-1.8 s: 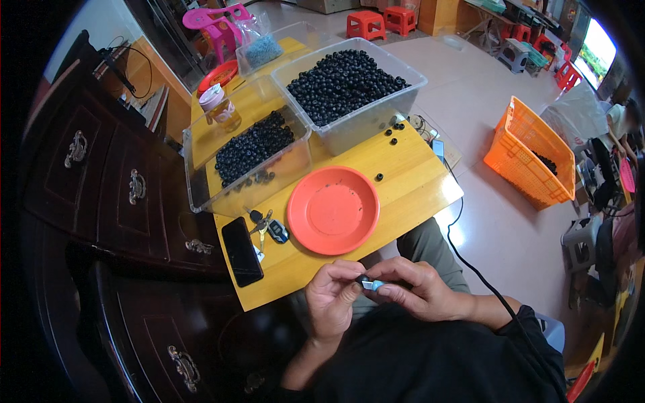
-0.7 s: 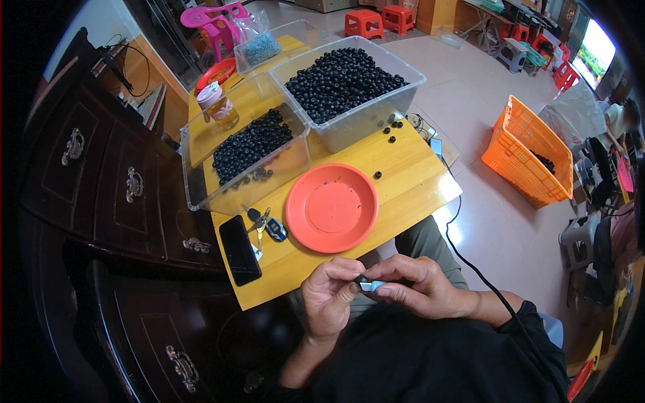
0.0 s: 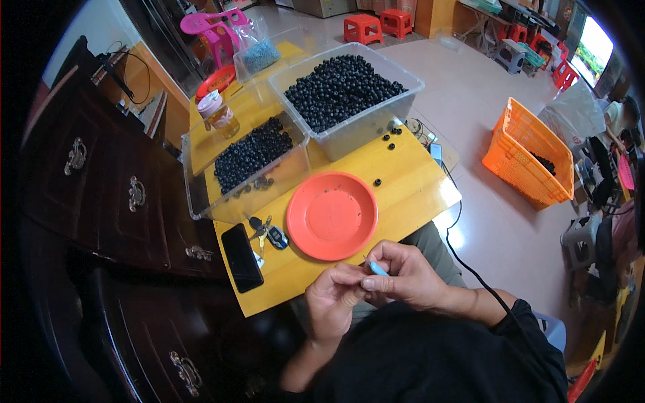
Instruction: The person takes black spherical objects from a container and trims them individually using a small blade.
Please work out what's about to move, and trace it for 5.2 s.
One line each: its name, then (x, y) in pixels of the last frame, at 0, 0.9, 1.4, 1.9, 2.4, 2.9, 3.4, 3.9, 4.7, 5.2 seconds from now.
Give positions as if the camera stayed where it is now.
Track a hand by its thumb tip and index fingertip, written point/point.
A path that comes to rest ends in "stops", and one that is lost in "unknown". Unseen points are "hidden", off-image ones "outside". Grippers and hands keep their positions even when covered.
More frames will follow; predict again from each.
small blade with blue handle: (378, 269) (408, 241) (421, 235) (407, 248) (370, 291) (369, 296) (374, 299) (377, 301) stops
black plastic ball: hidden hidden (355, 82) (361, 242) (352, 284) (354, 291) (360, 295) (361, 294) (362, 299) (362, 300)
left hand: (365, 288)/(358, 282) (353, 103)/(355, 98) (352, 82)/(353, 80) (359, 248)/(358, 233) (353, 294)/(348, 276) (353, 297)/(345, 285) (360, 301)/(352, 289) (360, 299)/(351, 286) (361, 305)/(353, 293) (361, 306)/(352, 294)
right hand: (367, 284)/(370, 270) (404, 245)/(401, 245) (416, 239)/(416, 240) (412, 251)/(405, 244) (375, 299)/(369, 281) (373, 305)/(366, 289) (377, 306)/(372, 294) (381, 307)/(371, 293) (378, 313)/(372, 295) (378, 312)/(371, 296)

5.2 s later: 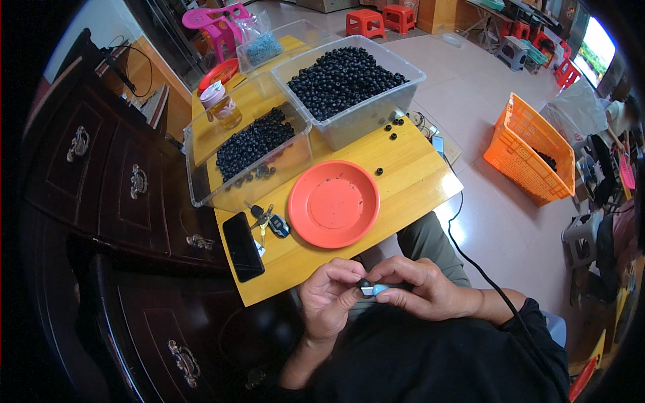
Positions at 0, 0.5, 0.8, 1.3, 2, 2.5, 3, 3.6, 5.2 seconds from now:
small blade with blue handle: (378, 289) (376, 288) (376, 284) (377, 265) (388, 273) (387, 273) (389, 257) (391, 274) (387, 277)
black plastic ball: (364, 285) (363, 286) (363, 286) (361, 282) (371, 269) stops
right hand: (380, 297)/(373, 280) (380, 300)/(372, 282) (380, 292)/(370, 279) (368, 279)/(361, 260) (392, 282)/(382, 262) (390, 282)/(380, 268) (382, 266)/(374, 252) (394, 284)/(382, 264) (389, 286)/(384, 266)

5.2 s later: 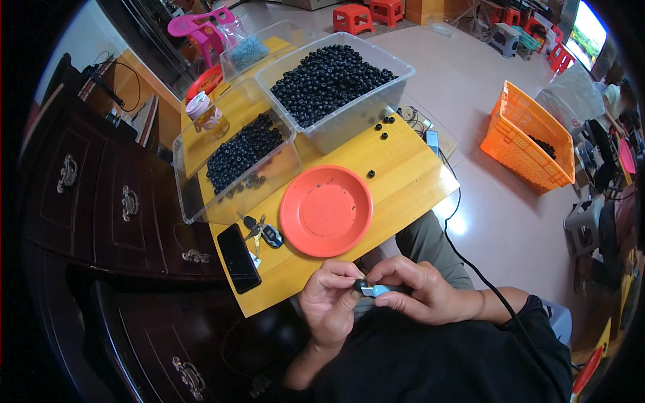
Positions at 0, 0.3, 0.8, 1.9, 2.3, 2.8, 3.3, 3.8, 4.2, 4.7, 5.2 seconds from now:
small blade with blue handle: (379, 291) (377, 293) (377, 293) (376, 291) (391, 262) (402, 242) (408, 230) (413, 236) (377, 253) (373, 272) (377, 272)
black plastic ball: (360, 286) (358, 288) (357, 288) (358, 286) (231, 202) hidden hidden hidden hidden hidden hidden
black plastic ball: hidden hidden hidden hidden hidden hidden hidden (358, 179) (363, 272) (358, 281) (358, 276)
left hand: (362, 292)/(349, 285) (361, 291)/(349, 286) (360, 294)/(345, 288) (361, 291)/(348, 286) (235, 208)/(233, 190) (268, 104)/(263, 79) (355, 79)/(356, 78) (354, 175)/(358, 172) (372, 273)/(360, 264) (362, 285)/(357, 271) (363, 281)/(353, 268)
right hand: (381, 301)/(375, 281) (380, 303)/(372, 284) (378, 305)/(373, 286) (378, 301)/(372, 285) (395, 263)/(388, 263) (406, 244)/(400, 246) (412, 231)/(408, 234) (417, 238)/(412, 237) (372, 261)/(368, 262) (368, 280)/(365, 280) (368, 280)/(365, 274)

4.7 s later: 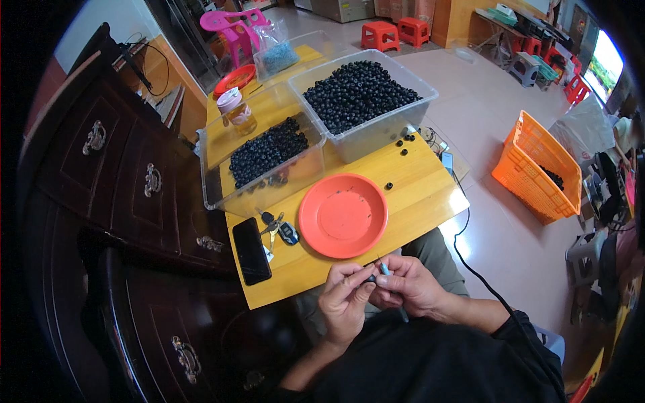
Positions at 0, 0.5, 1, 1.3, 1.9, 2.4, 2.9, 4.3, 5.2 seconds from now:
small blade with blue handle: (386, 272) (389, 273) (383, 285) (383, 287) (385, 288) (385, 291) (392, 276) (388, 286) (389, 290)
left hand: (375, 283)/(372, 269) (375, 280)/(367, 267) (369, 281)/(361, 271) (372, 286)/(362, 276) (372, 289)/(368, 277) (375, 293)/(369, 281) (378, 295)/(370, 286) (378, 291)/(371, 282) (376, 289)/(368, 278)
right hand: (381, 279)/(377, 280) (380, 279)/(377, 274) (387, 290)/(381, 278) (387, 292)/(381, 278) (390, 294)/(382, 282) (392, 296)/(383, 288) (392, 277)/(382, 276) (393, 295)/(381, 280) (393, 297)/(382, 279)

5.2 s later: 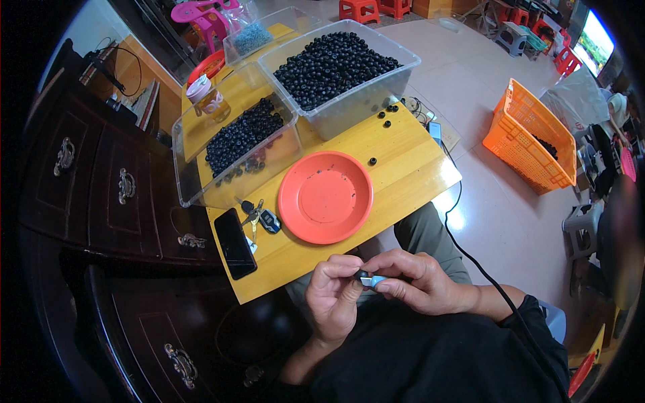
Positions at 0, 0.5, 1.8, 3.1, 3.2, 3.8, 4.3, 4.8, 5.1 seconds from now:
small blade with blue handle: (376, 281) (377, 262) (409, 215) (372, 278) (371, 280) (367, 281) (367, 283) (371, 268) (377, 262)
black plastic ball: (361, 275) (325, 256) hidden hidden hidden hidden hidden hidden hidden
left hand: (362, 280)/(352, 268) (327, 266)/(317, 247) (344, 66)/(341, 64) (355, 275)/(352, 264) (352, 277)/(350, 266) (352, 279)/(344, 267) (353, 283)/(347, 270) (357, 281)/(349, 271) (360, 281)/(351, 272)
right hand: (381, 289)/(367, 270) (384, 265)/(368, 257) (411, 215)/(403, 217) (375, 287)/(367, 263) (374, 288)/(366, 267) (371, 290)/(364, 268) (371, 292)/(362, 273) (378, 268)/(363, 265) (364, 278)/(361, 254)

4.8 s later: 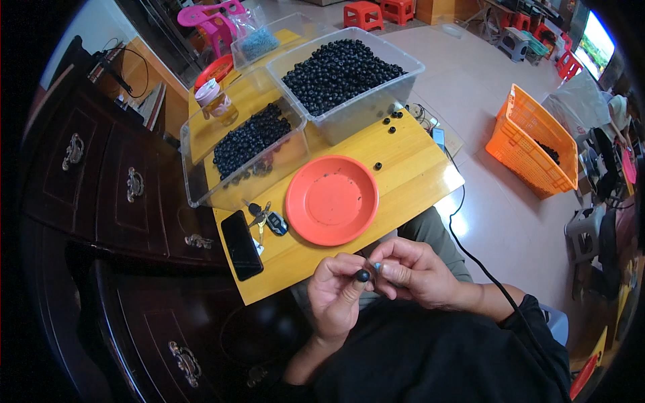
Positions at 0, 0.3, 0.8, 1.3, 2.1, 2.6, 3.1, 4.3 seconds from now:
small blade with blue handle: (378, 267) (384, 261) (386, 270) (382, 266) (406, 224) (413, 218) (417, 221) (382, 282)
black plastic ball: hidden hidden hidden hidden hidden hidden (384, 124) (368, 274)
left hand: (364, 280)/(356, 270) (368, 279)/(359, 271) (368, 274)/(358, 267) (372, 276)/(362, 265) (280, 97)/(277, 88) (326, 96)/(326, 95) (380, 130)/(384, 118) (360, 279)/(370, 267)
right hand: (385, 267)/(370, 264) (371, 277)/(368, 254) (391, 276)/(380, 256) (387, 277)/(377, 263) (404, 228)/(401, 227) (410, 222)/(409, 221) (423, 221)/(418, 223) (387, 289)/(384, 273)

